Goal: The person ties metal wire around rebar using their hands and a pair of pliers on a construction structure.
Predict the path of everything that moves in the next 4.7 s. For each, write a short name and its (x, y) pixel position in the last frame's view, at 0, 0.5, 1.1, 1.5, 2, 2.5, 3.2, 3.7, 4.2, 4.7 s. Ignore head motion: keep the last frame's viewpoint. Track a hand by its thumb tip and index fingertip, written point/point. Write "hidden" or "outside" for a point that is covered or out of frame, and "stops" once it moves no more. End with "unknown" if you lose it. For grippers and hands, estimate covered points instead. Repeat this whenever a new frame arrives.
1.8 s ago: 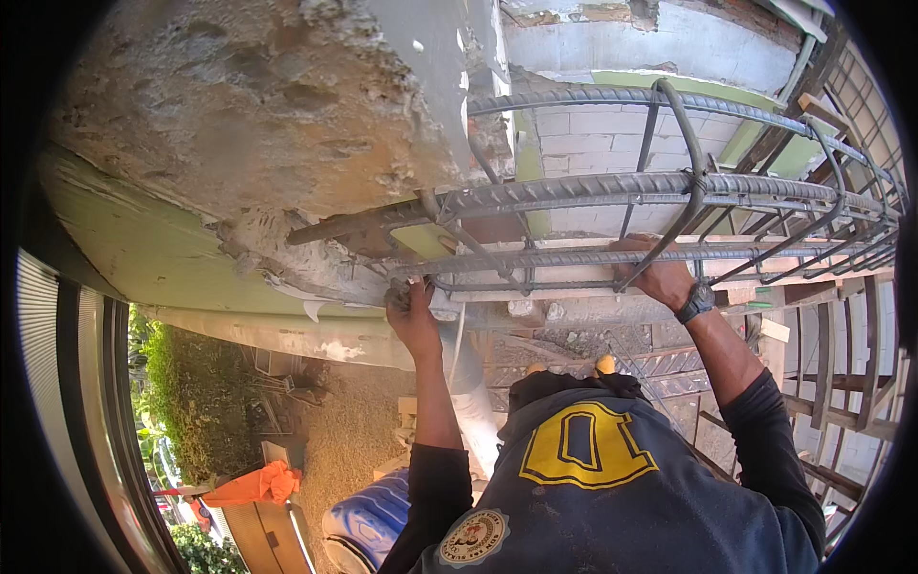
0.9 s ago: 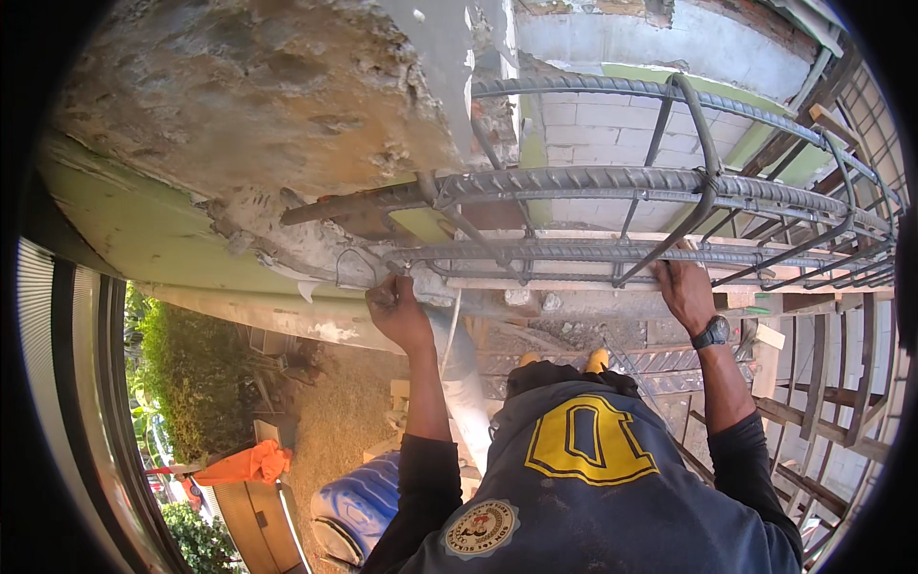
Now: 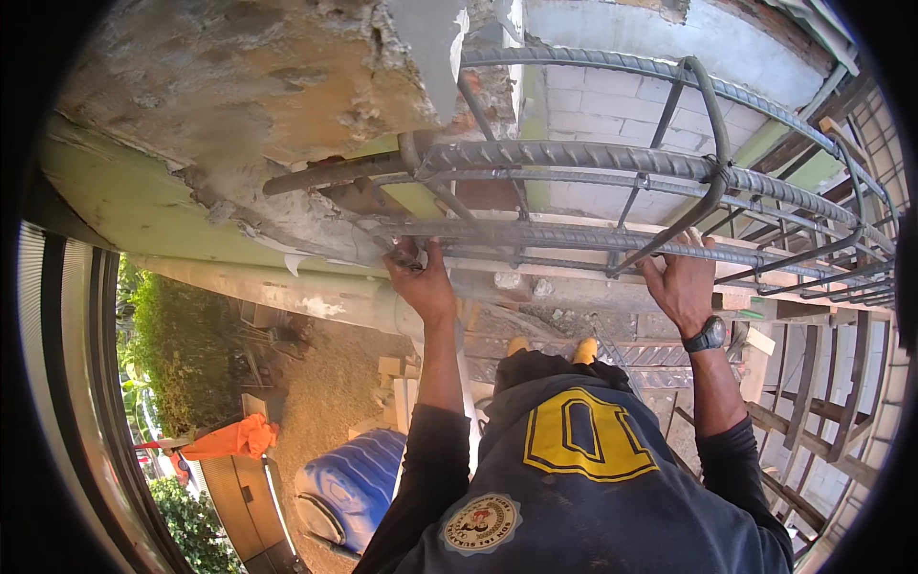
metal pliers: (407, 255) (411, 251) (402, 252) (401, 256) (396, 253) (385, 257) (405, 286) (415, 286) (446, 334) hidden
thin metal tie wire: hidden hidden hidden hidden hidden hidden (370, 272) (385, 254) hidden hidden
left hand: (432, 239)/(408, 240) (431, 237)/(409, 233) (429, 240)/(414, 238) (426, 241)/(416, 249) (428, 245)/(408, 236) (416, 235)/(381, 236) (425, 265)/(416, 268) (433, 271)/(418, 272) (469, 314)/(462, 318) (516, 315)/(504, 318)
right hand: (640, 255)/(660, 248) (653, 241)/(669, 220) (653, 244)/(669, 225) (668, 243)/(684, 233) (658, 276)/(658, 262) (701, 272)/(701, 264) (704, 261)/(701, 246) (725, 258)/(722, 247) (617, 392)/(622, 394) (601, 406)/(595, 410)

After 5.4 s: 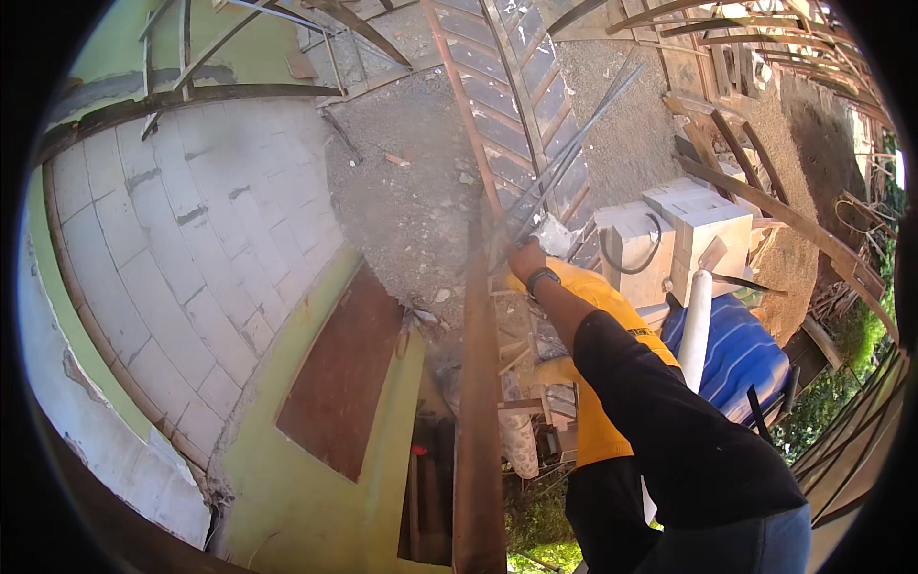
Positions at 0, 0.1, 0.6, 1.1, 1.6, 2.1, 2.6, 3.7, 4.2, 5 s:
hooked steel rebar rod: (569, 151) (571, 151) (564, 167) (557, 172) (673, 248) hidden hidden hidden hidden hidden
left hand: (512, 502)/(518, 505) (510, 497)/(516, 500) (506, 490)/(512, 495) (505, 484)/(512, 488) (521, 526)/(528, 528) outside/(565, 573) outside outside outside outside
right hand: (506, 240)/(524, 243) (508, 230)/(526, 237) (523, 187)/(538, 198) (525, 191)/(536, 202) (683, 239)/(666, 256) unknown

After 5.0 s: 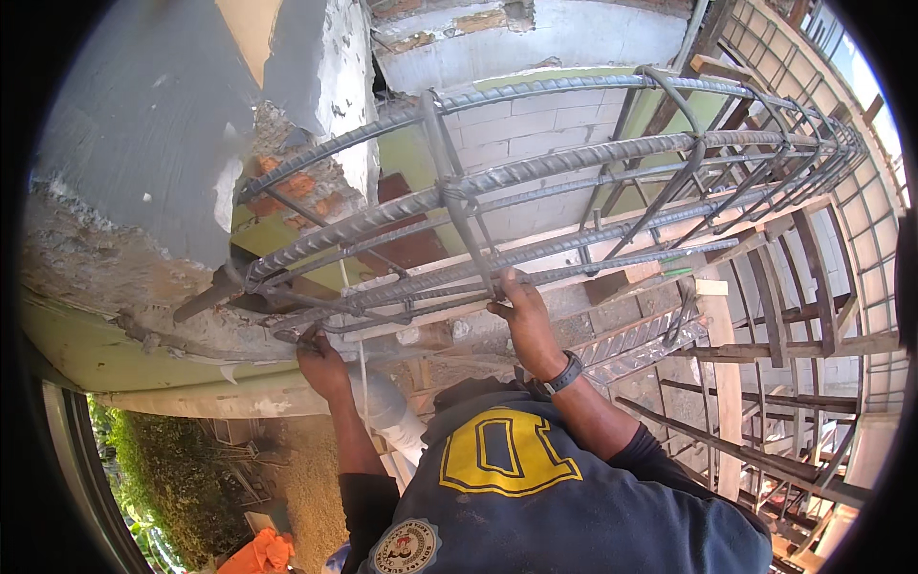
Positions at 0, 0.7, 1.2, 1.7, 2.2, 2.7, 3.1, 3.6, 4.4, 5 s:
metal pliers: (311, 339) (328, 350) (334, 353) (325, 347) (331, 343) (337, 346) (332, 343) (337, 351) (356, 345) (343, 343)
thin metal tie wire: (289, 335) (301, 334) (298, 342) (302, 340) (305, 338) (311, 342) (311, 344) (311, 346) (325, 343) (314, 340)
hooked steel rebar rod: (499, 288) (489, 297) (485, 302) (494, 293) (476, 300) (484, 299) (507, 285) (480, 304) (485, 299) (502, 293)
left hand: (315, 335)/(310, 333) (328, 340)/(322, 331) (320, 337)/(327, 338) (317, 333)/(321, 341) (320, 329)/(324, 334) (323, 329)/(331, 340) (314, 329)/(323, 337) (321, 332)/(332, 339) (337, 332)/(345, 326) (327, 329)/(329, 319)
right hand: (507, 273)/(489, 278) (552, 269)/(544, 269) (567, 268)/(551, 276) (544, 270)/(530, 278) (545, 276)/(537, 268) (536, 282)/(529, 279) (519, 282)/(509, 281) (588, 248)/(586, 283) (547, 249)/(547, 271) (558, 249)/(544, 273)

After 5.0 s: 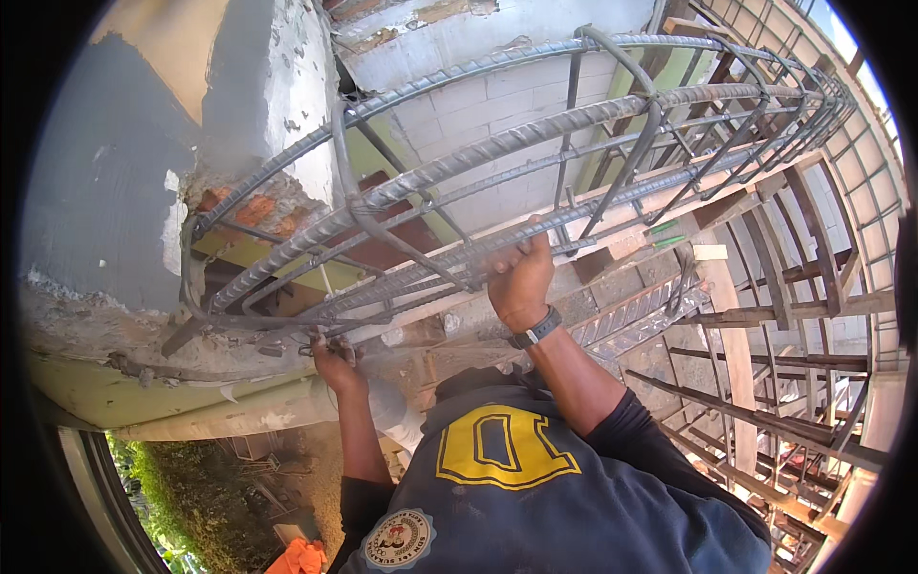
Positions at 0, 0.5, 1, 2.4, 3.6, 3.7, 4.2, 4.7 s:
metal pliers: (334, 347) (328, 366) (365, 350) (331, 354) (313, 366) stops
thin metal tie wire: (306, 349) (300, 373) hidden (327, 322) hidden hidden hidden hidden
hooked steel rebar rod: (476, 280) (462, 285) (470, 285) (466, 280) (456, 298) (454, 298) stops
left hand: (316, 337)/(318, 326) (312, 355)/(314, 341) (369, 333)/(363, 338) (324, 331)/(329, 344) (315, 339)/(321, 357) (317, 342)/(321, 354) (320, 337)/(323, 360) (314, 340)/(317, 362)
right hand: (529, 227)/(517, 254) (528, 209)/(512, 224) (563, 206)/(554, 242) (502, 277)/(495, 255) (510, 283)/(496, 271) (501, 282)/(487, 271) (500, 278)/(505, 269) (490, 278)/(491, 267)

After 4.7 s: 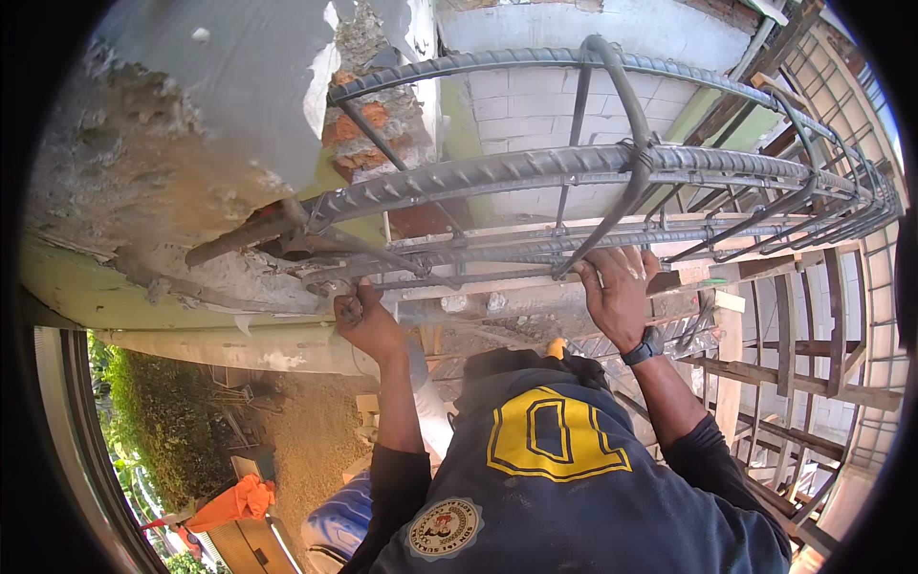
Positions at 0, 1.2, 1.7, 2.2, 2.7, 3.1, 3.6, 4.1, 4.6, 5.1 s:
metal pliers: (350, 309) (355, 307) (355, 302) (359, 304) (365, 317) (334, 315) (320, 360) (324, 319) (327, 311) (331, 308)
thin metal tie wire: hidden hidden hidden hidden (353, 293) (327, 280) (286, 343) (326, 276) (327, 278) (353, 294)
left hand: (363, 283)/(360, 308) (368, 278)/(365, 302) (370, 277)/(363, 302) (370, 280)/(365, 295) (373, 295)/(368, 298) (331, 294)/(330, 293) (308, 336)/(322, 340) (325, 302)/(328, 316) (320, 297)/(318, 310) (322, 310)/(315, 299)
right hand: (580, 267)/(583, 257) (581, 222)/(595, 237) (570, 230)/(577, 235) (563, 227)/(581, 236) (581, 224)/(594, 234) (581, 238)/(593, 225) (586, 246)/(593, 235) (591, 237)/(591, 227) (592, 248)/(588, 240) (601, 243)/(589, 233)

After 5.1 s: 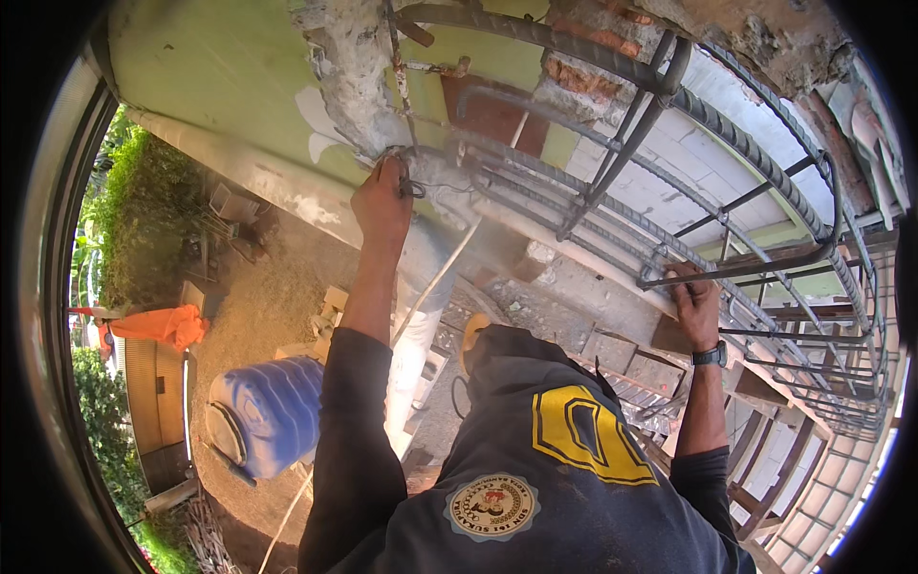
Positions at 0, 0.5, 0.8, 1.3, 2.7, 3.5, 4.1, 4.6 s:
metal pliers: (407, 184) (407, 167) (393, 183) (396, 188) (412, 190) (396, 168) (403, 166) (411, 182)
thin metal tie wire: (439, 184) (435, 163) (434, 181) (432, 176) (446, 166) (399, 141) (403, 140) (414, 154)
left hand: (397, 181)/(398, 166) (403, 147)/(395, 157) (396, 164)/(388, 178) (408, 169)/(401, 180) (425, 168)/(420, 182) (400, 153)/(397, 163) (411, 164)/(405, 157) (412, 163)/(408, 182)
right hand: (674, 283)/(669, 269) (670, 283)/(672, 272) (673, 272)/(675, 265) (673, 276)/(689, 272) (661, 262)/(680, 267) (653, 288)/(658, 288) (652, 286)/(659, 278) (660, 283)/(668, 274)

